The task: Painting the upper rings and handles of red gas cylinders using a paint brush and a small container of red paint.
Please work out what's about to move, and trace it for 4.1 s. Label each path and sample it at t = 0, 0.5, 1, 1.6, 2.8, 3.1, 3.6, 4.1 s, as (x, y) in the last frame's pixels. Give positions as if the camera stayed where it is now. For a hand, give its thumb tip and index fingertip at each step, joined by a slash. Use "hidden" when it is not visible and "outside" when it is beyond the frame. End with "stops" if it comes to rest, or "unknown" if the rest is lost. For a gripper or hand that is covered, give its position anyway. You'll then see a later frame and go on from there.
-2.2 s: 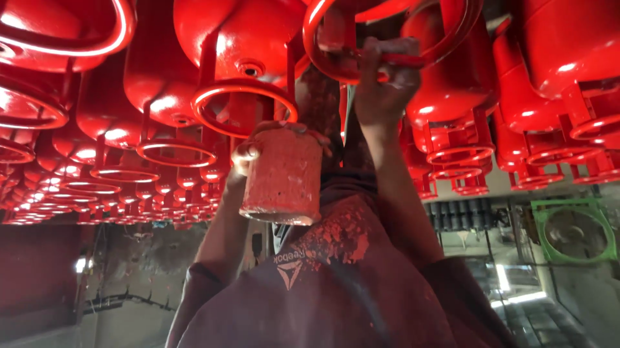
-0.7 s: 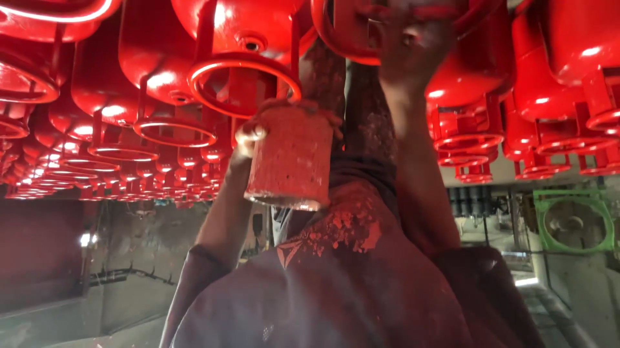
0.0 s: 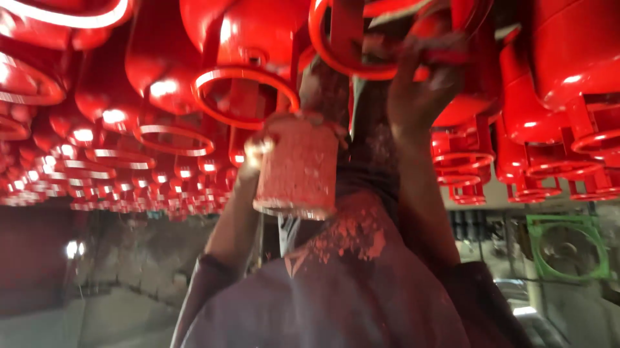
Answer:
paint-crusted can: (298, 167) (289, 194) (273, 215) (299, 297) (296, 289) (297, 280) (301, 235) (305, 204)
red-handled paint brush: (417, 51) (359, 48) (401, 147) outside outside outside (459, 196) outside
left hand: (265, 143)/(306, 117) (253, 178)/(305, 146) (232, 206)/(267, 170) (252, 309)/(284, 260) (247, 299)/(278, 262) (249, 289)/(282, 250) (264, 233)/(303, 192) (272, 194)/(314, 149)
right hand: (398, 37)/(402, 39) (354, 46)/(361, 51) (400, 149)/(419, 146) outside outside outside (489, 218)/(499, 206) outside

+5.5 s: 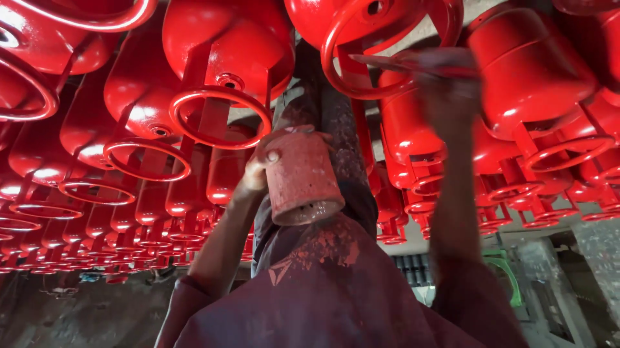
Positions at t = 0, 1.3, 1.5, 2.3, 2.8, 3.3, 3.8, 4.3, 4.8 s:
paint-crusted can: (301, 177) (283, 170) (286, 169) (284, 178) (280, 204) (287, 225) (302, 212) (302, 202) (290, 195)
red-handled paint brush: (412, 67) (394, 69) (397, 47) (376, 67) (383, 113) (373, 60) (334, 76) (340, 76) hidden
left hand: (272, 156)/(299, 130) (248, 147)/(296, 119) (251, 147)/(297, 121) (251, 157)/(295, 128) (245, 189)/(286, 149) (256, 205)/(296, 173) (270, 195)/(303, 163) (270, 187)/(303, 157) (259, 178)/(296, 148)
right hand: (425, 75)/(435, 65) (390, 71)/(401, 60) (401, 51)/(409, 42) (379, 69)/(381, 62) (393, 112)/(393, 110) (401, 67)/(403, 70) (353, 66)/(359, 63) (377, 74)/(380, 74) unknown

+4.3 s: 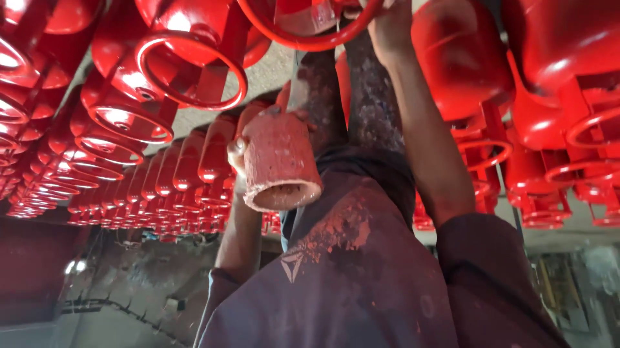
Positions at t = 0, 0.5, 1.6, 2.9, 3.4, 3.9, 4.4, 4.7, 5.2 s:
paint-crusted can: (280, 160) (265, 152) (233, 135) (228, 132) (233, 143) (242, 164) (237, 212) (250, 209) (278, 240)
red-handled paint brush: (337, 12) hidden (353, 14) outside (355, 22) (311, 40) (358, 164) (397, 270) (312, 317)
left hand: (237, 141)/(281, 107) (222, 130)/(272, 96) (188, 104)/(247, 78) (170, 107)/(245, 77) (181, 119)/(246, 86) (192, 145)/(240, 114) (204, 192)/(238, 154) (212, 207)/(245, 164) (220, 251)/(238, 191)

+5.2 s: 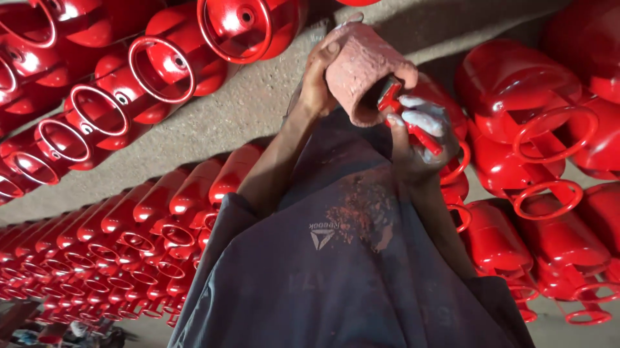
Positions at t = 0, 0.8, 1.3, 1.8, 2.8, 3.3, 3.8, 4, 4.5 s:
paint-crusted can: (369, 74) (366, 76) (372, 81) (345, 101) (364, 72) (372, 62) (382, 33) (379, 35) (371, 44)
red-handled paint brush: (402, 116) (426, 151) (473, 138) (455, 74) (486, 46) (462, 7) (452, 5) (449, 7) (472, 1)
left hand: (331, 49)/(359, 19) (324, 48)/(357, 24) (338, 48)/(372, 35) (329, 61)/(353, 62) (355, 30)/(369, 48) (360, 20)/(376, 38) outside/(388, 16) outside/(386, 17) (359, 2)/(377, 26)
right hand: (389, 114)/(408, 116) (422, 154)/(441, 160) (505, 151)/(522, 150) (475, 76)/(478, 76) (502, 40)/(505, 38) (461, 12)/(469, 6) (454, 6)/outside (452, 9)/(460, 1) (473, 2)/outside

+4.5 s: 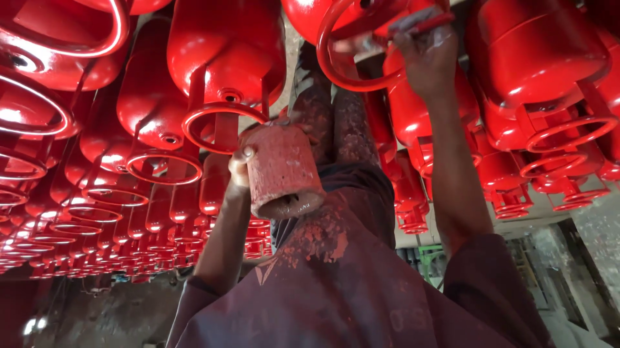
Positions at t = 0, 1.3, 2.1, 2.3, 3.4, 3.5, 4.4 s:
paint-crusted can: (284, 171) (289, 190) (312, 215) (316, 205) (311, 201) (306, 197) (298, 183)
red-handled paint brush: (389, 34) (321, 77) (388, 61) (350, 56) (366, 63) (367, 63) (377, 64)
left hand: (247, 152)/(285, 122) (250, 179)/(282, 138) (277, 196)/(305, 161) (283, 191)/(311, 156) (278, 186)/(312, 155) (276, 183)/(307, 154) (268, 167)/(300, 142)
right hand: (390, 35)/(400, 29) (327, 70)/(327, 68) (406, 54)/(405, 53) (369, 37)/(369, 35) (376, 51)/(385, 44) unknown

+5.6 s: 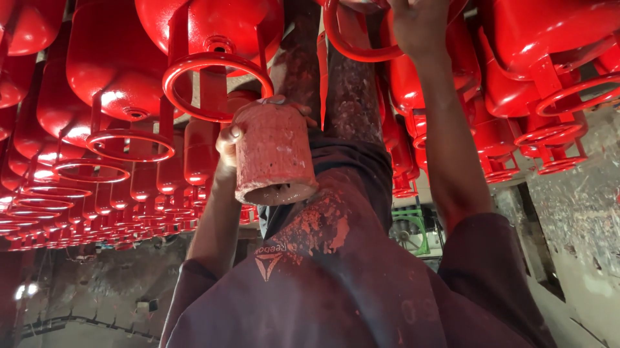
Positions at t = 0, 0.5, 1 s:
left hand: (232, 133)/(285, 97) (229, 135)/(283, 97) (232, 148)/(278, 109)

